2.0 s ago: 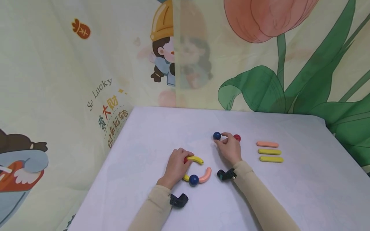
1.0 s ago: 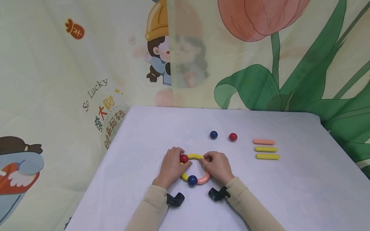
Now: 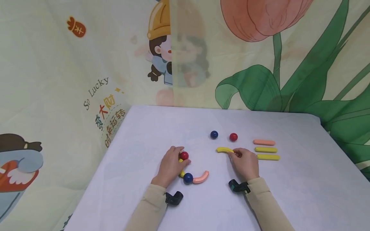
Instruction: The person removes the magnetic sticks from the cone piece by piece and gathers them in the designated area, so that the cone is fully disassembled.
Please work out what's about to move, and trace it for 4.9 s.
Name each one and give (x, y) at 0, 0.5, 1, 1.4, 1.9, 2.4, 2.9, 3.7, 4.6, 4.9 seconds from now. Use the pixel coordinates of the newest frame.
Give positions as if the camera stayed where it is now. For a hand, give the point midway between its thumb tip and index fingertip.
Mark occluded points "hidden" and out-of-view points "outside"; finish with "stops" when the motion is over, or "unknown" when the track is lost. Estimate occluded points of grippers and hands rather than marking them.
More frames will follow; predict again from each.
red magnetic ball: (184, 156) (184, 156) (186, 155) (190, 156) (197, 161) (198, 161) (222, 139) (228, 133) (224, 135) (223, 134)
curved yellow magnetic stick: (181, 169) (180, 168) (181, 167) (182, 164) (188, 163) stops
curved pink magnetic stick: (202, 178) (202, 178) (201, 178) (197, 184) (194, 191) stops
left hand: (186, 156) (180, 165) (181, 164) (184, 163) (189, 165) stops
right hand: (231, 153) (234, 155) (236, 157) (235, 153) (198, 162) (197, 163) (221, 141) (227, 135) (223, 136) (223, 136)

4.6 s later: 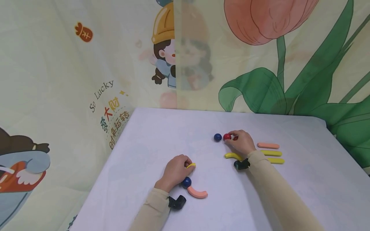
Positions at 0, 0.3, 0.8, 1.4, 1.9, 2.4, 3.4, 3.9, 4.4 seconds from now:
curved yellow magnetic stick: (190, 165) (190, 165) (190, 165) (192, 165) (193, 165) (200, 165) (223, 167) (234, 164) (232, 164)
blue magnetic ball: (187, 182) (187, 182) (187, 182) (187, 181) (187, 181) (190, 171) (191, 166) stops
curved pink magnetic stick: (197, 193) (197, 194) (197, 194) (197, 192) (197, 194) (192, 188) (188, 182) (189, 183) (191, 183)
right hand: (227, 138) (226, 138) (229, 136) (199, 163) (194, 167) (204, 167) (228, 171) (239, 169) (233, 168)

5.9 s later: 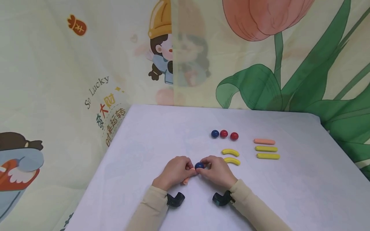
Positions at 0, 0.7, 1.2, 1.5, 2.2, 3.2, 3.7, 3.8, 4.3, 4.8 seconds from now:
blue magnetic ball: (199, 167) (234, 128) (240, 127) (235, 127) (231, 128) stops
curved pink magnetic stick: (187, 176) (188, 176) (188, 176) (188, 175) (188, 175) (188, 176) (189, 175) (189, 175) (193, 175) (221, 172)
left hand: (193, 173) (193, 173) (194, 172) (194, 173) (193, 172) (193, 171) (184, 160) stops
right hand: (197, 168) (233, 129) (241, 128) (236, 127) (233, 128) (235, 123) (198, 160) (195, 167) (197, 174) (225, 172)

